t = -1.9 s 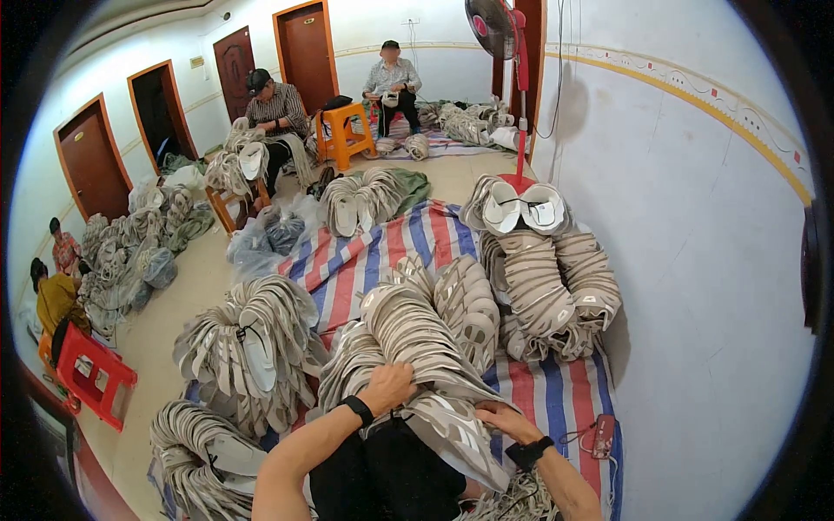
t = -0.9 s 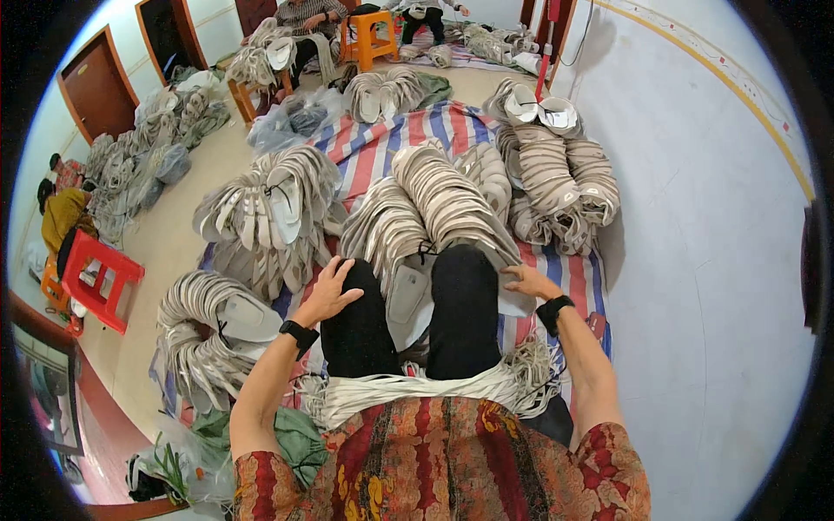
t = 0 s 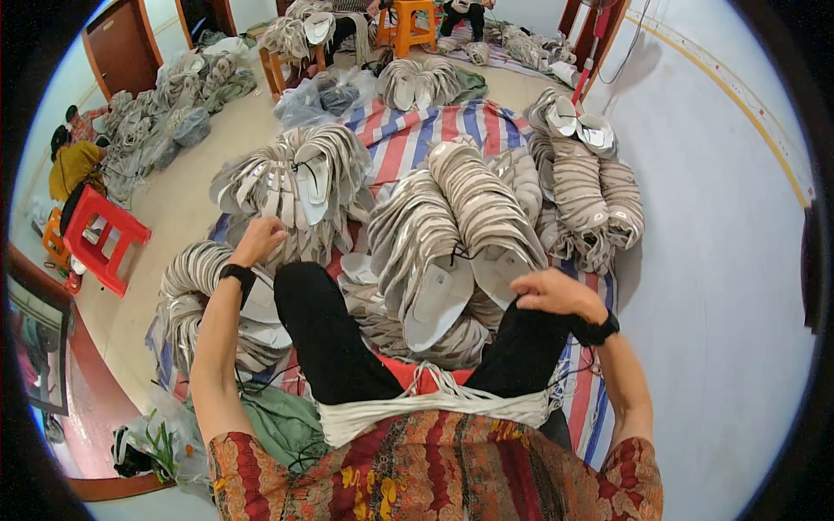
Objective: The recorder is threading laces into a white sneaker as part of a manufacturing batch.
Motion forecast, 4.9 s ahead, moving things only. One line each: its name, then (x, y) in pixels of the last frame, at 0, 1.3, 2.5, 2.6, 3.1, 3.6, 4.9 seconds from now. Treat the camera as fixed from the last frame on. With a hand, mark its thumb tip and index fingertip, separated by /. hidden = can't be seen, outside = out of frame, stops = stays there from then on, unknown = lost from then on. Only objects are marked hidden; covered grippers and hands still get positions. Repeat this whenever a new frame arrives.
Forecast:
tied bundle of white and beige sneaker uppers: (450, 234) (443, 197) (528, 285) (538, 294) (553, 296) (544, 275) (457, 266)
left hand: (284, 235)/(280, 232) (404, 215)/(403, 213) (541, 443)/(537, 436) (489, 344)/(489, 343) (474, 336)/(464, 305) (472, 335)/(460, 337) (426, 237)/(423, 226)
right hand: (521, 306)/(513, 288) (504, 234)/(498, 233) (593, 263)/(561, 261) (595, 264)/(564, 263) (609, 262)/(583, 264) (593, 190)/(563, 201) (462, 233)/(456, 227)

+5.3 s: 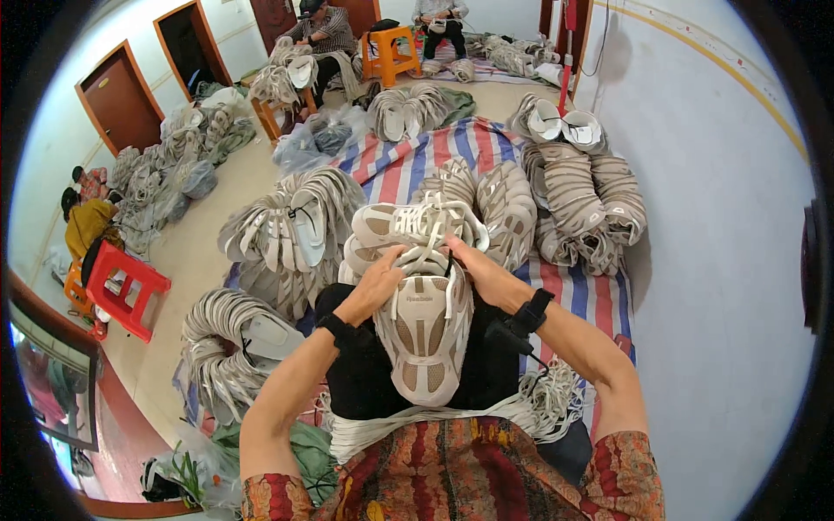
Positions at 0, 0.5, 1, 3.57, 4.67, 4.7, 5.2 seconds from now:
tied bundle of white and beige sneaker uppers: (422, 289) (421, 283) (419, 285) (298, 349) (426, 286) stops
left hand: (401, 271)/(410, 247) (419, 263)/(427, 249) (421, 267)/(426, 252) unknown
right hand: (448, 238)/(428, 251) (446, 259)/(454, 256) (454, 246)/(453, 242) unknown

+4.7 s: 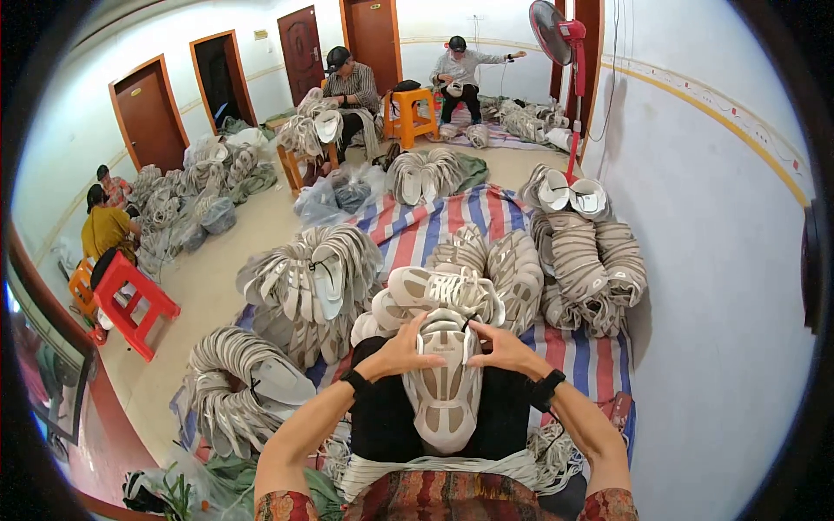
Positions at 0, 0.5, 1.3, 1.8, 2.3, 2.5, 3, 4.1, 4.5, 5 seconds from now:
white shoelace: hidden hidden hidden hidden hidden hidden (503, 410) (464, 414) (443, 418) (431, 400)
left hand: (440, 362)/(425, 313) (431, 357)/(418, 310) (432, 355)/(426, 314) (382, 392)/(379, 381) (420, 429)/(423, 428) (473, 452)/(483, 436) (390, 467)/(399, 473) (429, 430)/(430, 433) (456, 425)/(448, 419) (403, 383)/(404, 384)
right hand: (467, 362)/(470, 324) (454, 360)/(467, 318) (452, 365)/(458, 320) (476, 476)/(476, 466) (487, 463)/(485, 457) (487, 456)/(486, 453) (614, 324)/(613, 317) (501, 399)/(502, 398) (440, 425)/(431, 404) (461, 414)/(455, 408)

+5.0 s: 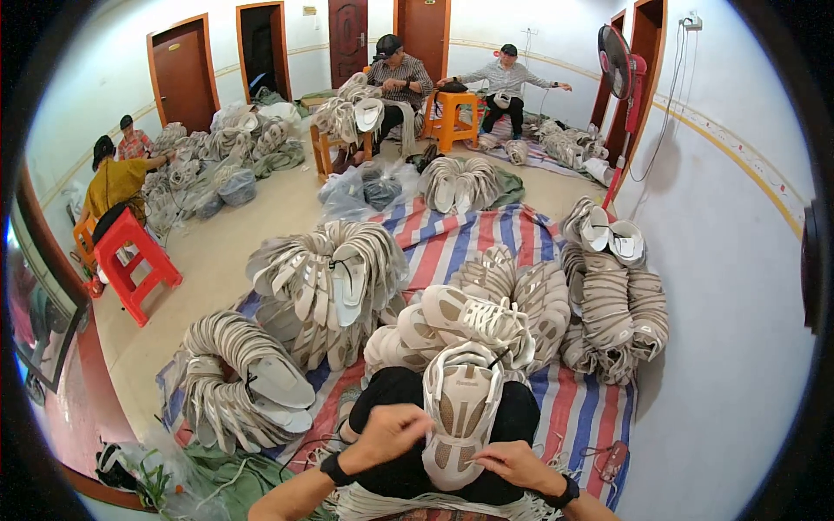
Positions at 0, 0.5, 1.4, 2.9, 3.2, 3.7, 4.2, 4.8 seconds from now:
white shoelace: (453, 444) (497, 393) (455, 428) (455, 429) (451, 432) (473, 418) (455, 417) (423, 415)
left hand: (428, 424)/(427, 425) (453, 380)/(446, 344) (442, 421)/(431, 423) (444, 429)/(439, 429) (447, 431)/(441, 429) (461, 430)/(455, 424) (417, 430)/(415, 426) (354, 385)/(352, 371)
right hand: (481, 461)/(475, 454) (495, 383)/(491, 388) (478, 435)/(478, 432) (479, 435)/(480, 430) (469, 430)/(471, 427) (472, 429)/(475, 427) (474, 432)/(479, 429) (478, 433)/(486, 433)

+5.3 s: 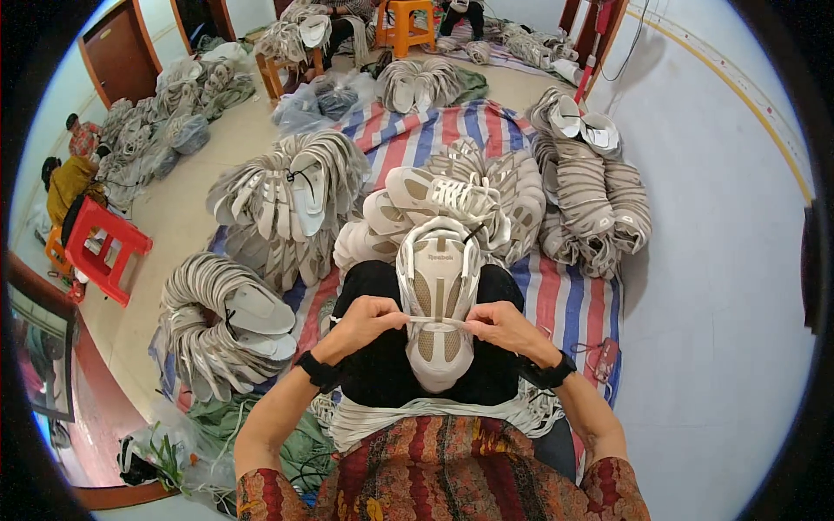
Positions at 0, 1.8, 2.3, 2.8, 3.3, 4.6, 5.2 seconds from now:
white shoelace: (437, 322) (445, 334) (451, 339) (440, 319) (442, 318) (453, 330) (452, 328)
left hand: (407, 315)/(398, 328) (82, 373)/(80, 366) (67, 313)/(70, 303) (174, 277)/(172, 254) (418, 273)/(425, 277) (462, 316)/(453, 315) (465, 310)/(461, 307)

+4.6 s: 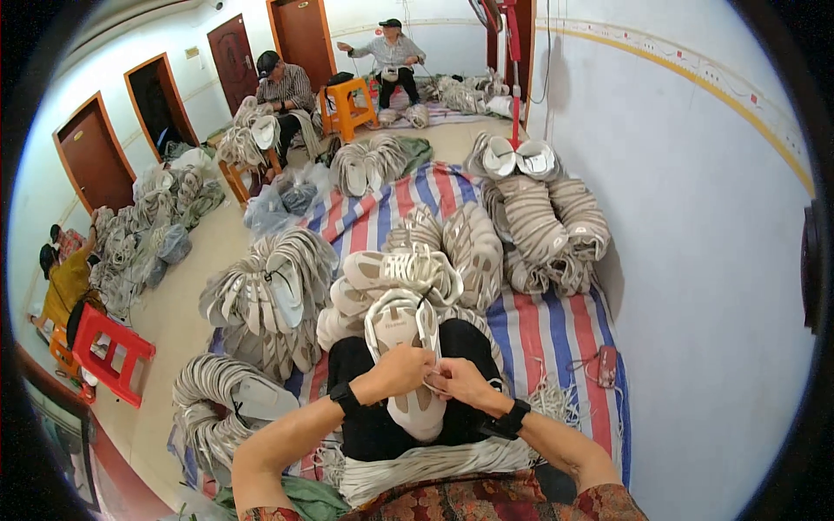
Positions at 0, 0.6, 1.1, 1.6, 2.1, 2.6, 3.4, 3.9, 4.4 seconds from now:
white shoelace: (427, 382) (426, 380) (426, 379) (422, 378) (406, 378) (394, 380) (402, 387) (405, 384) (395, 377)
left hand: (429, 368)/(421, 368) (429, 361)/(426, 360) (412, 345)/(414, 342) (418, 369)/(417, 363) (376, 316)/(377, 315) (350, 338)/(344, 321) (397, 388)/(401, 393) (398, 379)/(399, 390) (395, 385)/(391, 361)
right hand: (428, 375)/(434, 382) (425, 376)/(426, 376) (430, 374)/(426, 358) (428, 374)/(431, 362) (426, 371)/(431, 361) (410, 369)/(398, 360) (407, 376)/(400, 374) (412, 386)/(395, 378) (402, 380)/(400, 374)

